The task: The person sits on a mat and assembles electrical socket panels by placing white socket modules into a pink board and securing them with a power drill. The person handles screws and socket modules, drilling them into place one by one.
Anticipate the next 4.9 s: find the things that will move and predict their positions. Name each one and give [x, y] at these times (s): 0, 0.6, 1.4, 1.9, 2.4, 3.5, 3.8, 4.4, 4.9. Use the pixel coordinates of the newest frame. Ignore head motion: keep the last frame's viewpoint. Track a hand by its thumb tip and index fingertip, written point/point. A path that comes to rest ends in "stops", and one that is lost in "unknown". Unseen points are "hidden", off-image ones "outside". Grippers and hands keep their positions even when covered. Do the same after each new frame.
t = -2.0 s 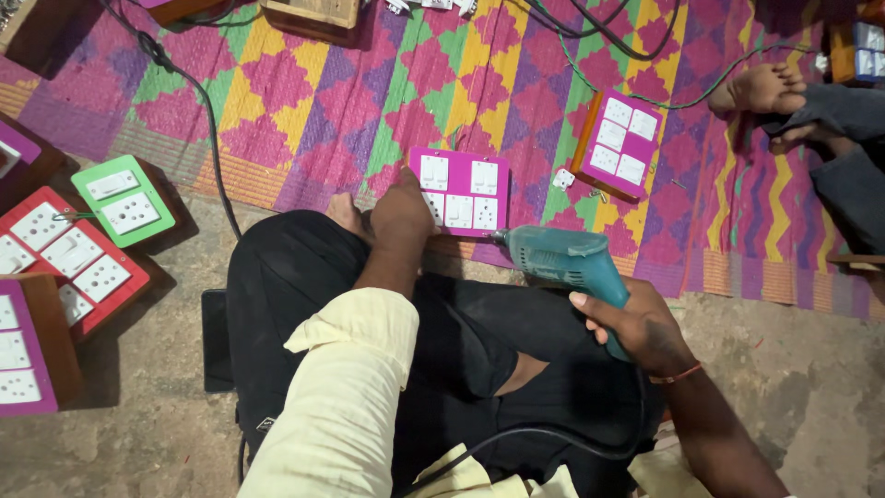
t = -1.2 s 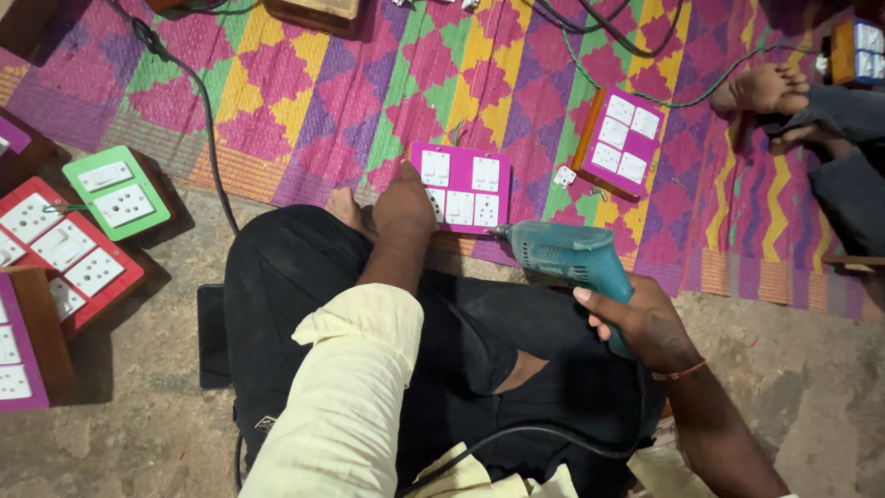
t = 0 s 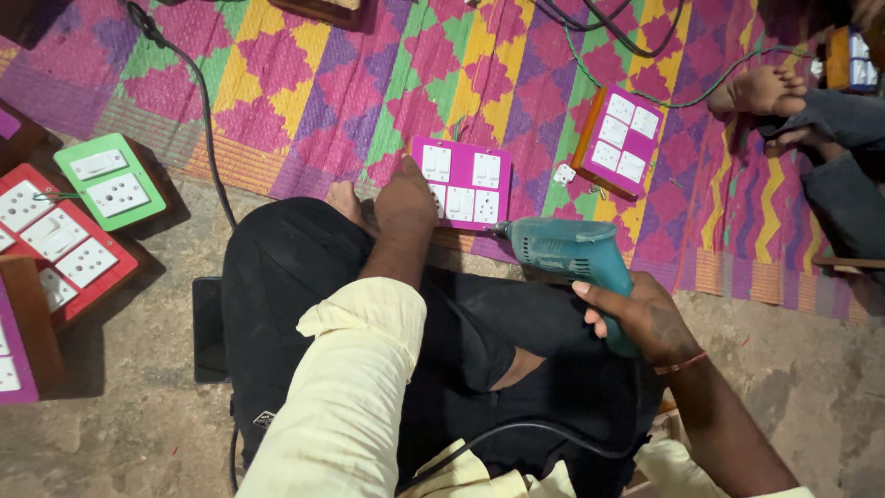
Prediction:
teal power drill: [577, 252] [553, 231] [558, 228] [559, 232] [561, 231] [558, 219] [554, 212] [534, 197] [533, 190]
pink socket board: [462, 184] [452, 174] [447, 168] [451, 169] [451, 169] [452, 162] [451, 159] stops
left hand: [421, 186]/[399, 154] [410, 169]/[391, 145] [406, 163]/[386, 137] [409, 164]/[390, 142] [411, 164]/[392, 140] [411, 157]/[393, 134] [410, 154]/[393, 132] stops
right hand: [580, 287]/[583, 299] [556, 266]/[571, 289] [560, 263]/[569, 282] [559, 268]/[569, 282] [562, 266]/[572, 280] [559, 254]/[570, 268] [557, 247]/[570, 265] [535, 238]/[567, 259] [535, 226]/[563, 249]

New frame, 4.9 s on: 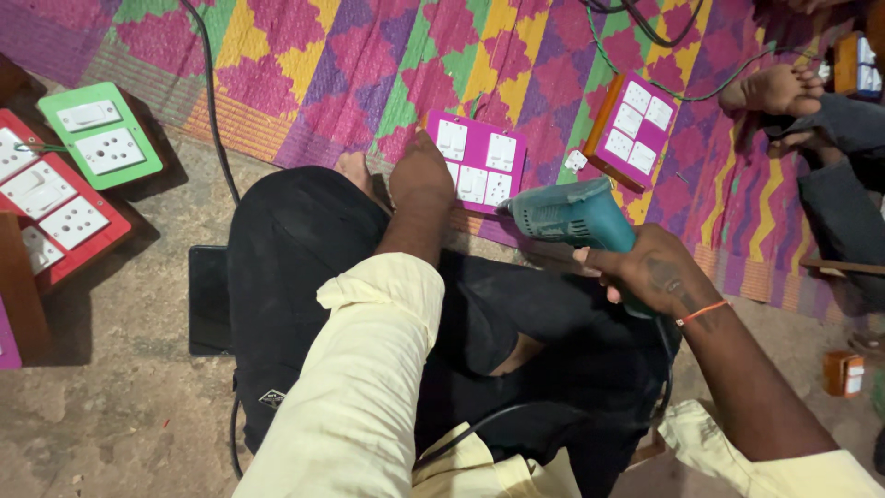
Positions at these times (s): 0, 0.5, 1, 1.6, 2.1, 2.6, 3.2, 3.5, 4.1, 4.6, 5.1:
teal power drill: [575, 216] [577, 211] [581, 210] [627, 195] [616, 132] [615, 133] [614, 136] [610, 136] [613, 135] [611, 137] [612, 121]
right hand: [577, 255]/[601, 279] [580, 251]/[604, 275] [585, 250]/[603, 266] [627, 235]/[619, 238] [614, 161]/[624, 175] [615, 162]/[621, 176] [616, 167]/[622, 180] [611, 167]/[616, 179] [613, 166]/[617, 178] [611, 169]/[615, 182] [611, 152]/[618, 170]

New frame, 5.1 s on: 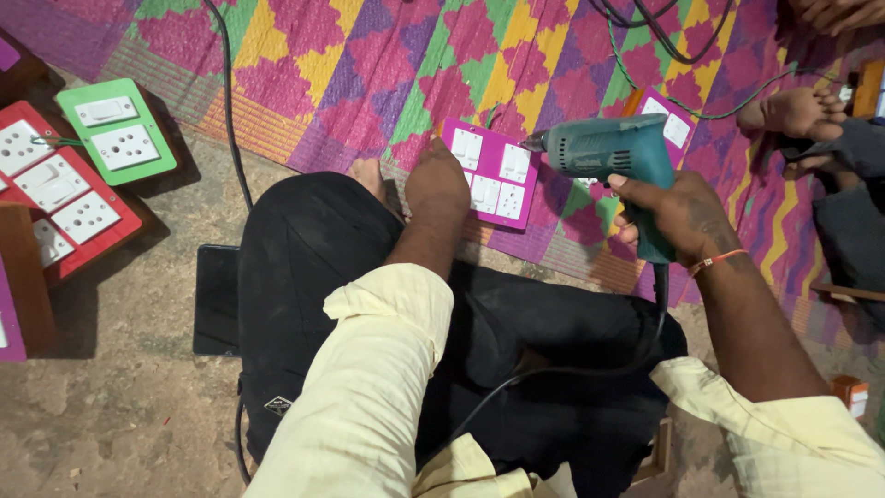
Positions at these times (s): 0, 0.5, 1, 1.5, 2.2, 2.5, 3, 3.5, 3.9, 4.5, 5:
teal power drill: [618, 151] [617, 141] [616, 132] [623, 132] [602, 120] [572, 115] [572, 112] [575, 117] stops
right hand: [615, 182]/[622, 200] [612, 174]/[623, 192] [611, 166]/[626, 186] [618, 167]/[630, 185] [602, 159]/[607, 167] [570, 156]/[585, 166] [571, 153]/[582, 162] [577, 157]/[586, 168] [576, 160]/[582, 167] [575, 162]/[583, 168] [575, 161]/[585, 175]

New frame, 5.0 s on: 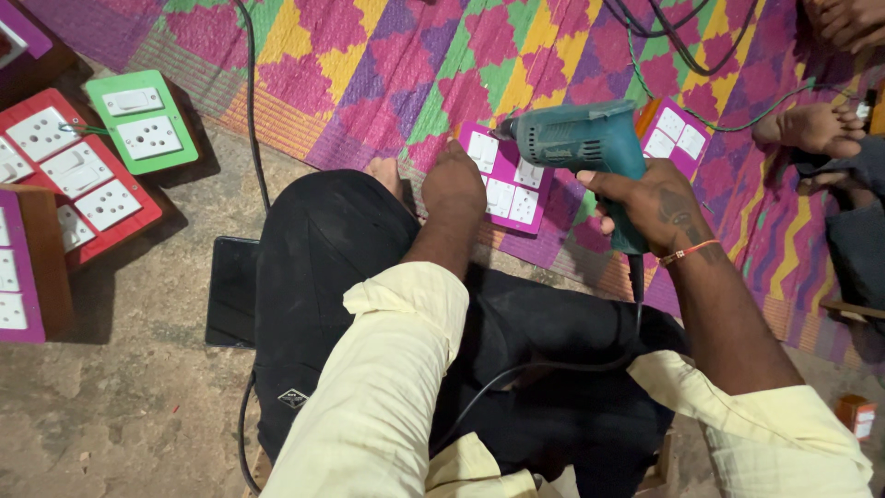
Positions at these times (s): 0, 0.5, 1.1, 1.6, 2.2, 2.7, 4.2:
teal power drill: [588, 140] [582, 138] [576, 133] [585, 141] [642, 227] [598, 266] [591, 270]
pink socket board: [503, 176] [503, 178] [505, 181] [510, 184] [520, 186] [523, 186] [529, 188]
left hand: [465, 166]/[447, 142] [465, 170]/[446, 143] [466, 170]/[448, 144] [469, 170]/[453, 149] [481, 182]/[466, 159] [479, 162]/[475, 173] [481, 175]/[479, 172]
right hand: [584, 176]/[594, 189] [580, 175]/[595, 195] [578, 177]/[588, 188] [582, 183]/[597, 196] [634, 270]/[637, 285] [594, 306]/[599, 313] [590, 309]/[598, 319]

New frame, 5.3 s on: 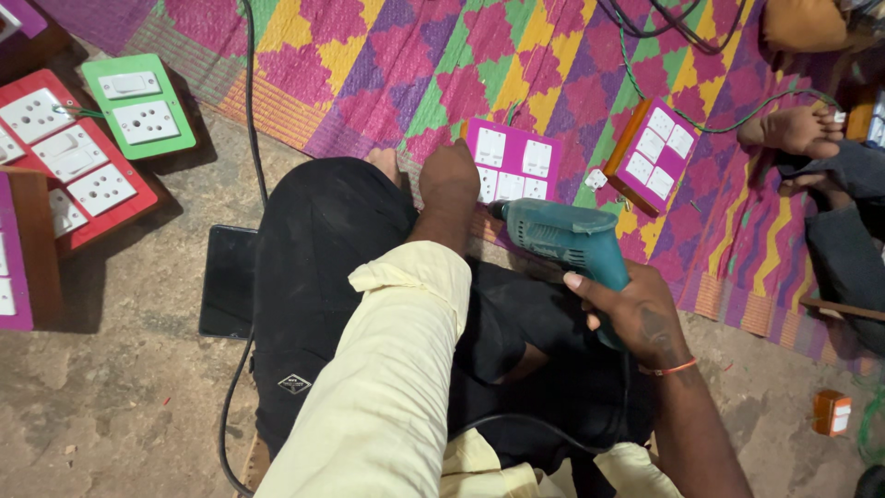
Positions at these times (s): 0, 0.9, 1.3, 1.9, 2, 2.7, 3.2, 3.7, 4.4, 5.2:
teal power drill: [571, 238] [573, 237] [570, 236] [559, 231] [560, 231] [553, 223] [555, 210] [564, 210] [676, 322] [668, 315]
pink socket board: [510, 167] [511, 167] [511, 167] [507, 164] [507, 164] [504, 159] [498, 155] [501, 156] [536, 155] outside
left hand: [461, 153]/[458, 152] [462, 152]/[459, 151] [461, 153]/[458, 151] [460, 152]/[456, 148] [459, 152]/[455, 150] [454, 148]/[451, 145] [450, 143]/[448, 142] [450, 142]/[447, 140] [515, 210]/[552, 133] [437, 75]/outside
right hand: [570, 280]/[580, 291] [571, 278]/[583, 292] [566, 277]/[582, 295] [555, 273]/[585, 299] [554, 271]/[583, 299] [549, 265]/[577, 289] [549, 251]/[576, 274] [564, 251]/[577, 268] [690, 354]/[633, 331] [686, 338]/[630, 323]

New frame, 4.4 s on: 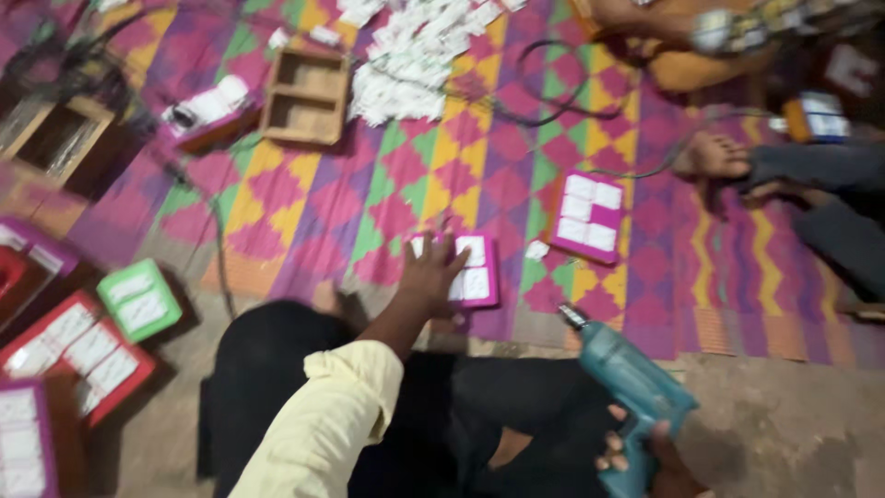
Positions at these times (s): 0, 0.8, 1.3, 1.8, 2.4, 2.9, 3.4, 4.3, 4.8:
teal power drill: [639, 387] [635, 381] [622, 379] [609, 378] [603, 378] [585, 380] [571, 381] [623, 376] [591, 285]
pink socket board: [454, 270] [330, 174] [22, 405] [42, 327] hidden hidden hidden [54, 341] [54, 341]
pink socket board: [588, 216] [588, 216] [588, 216] [588, 216] [588, 216] [593, 214] [589, 215] [441, 265] [436, 262]
left hand: [458, 315]/[469, 245] [338, 247]/[364, 153] [64, 471]/outside [76, 395]/[17, 290] [470, 246]/[460, 214] [661, 227]/[624, 173] [650, 237]/[621, 179] [429, 305]/[467, 248] [409, 301]/[392, 223]

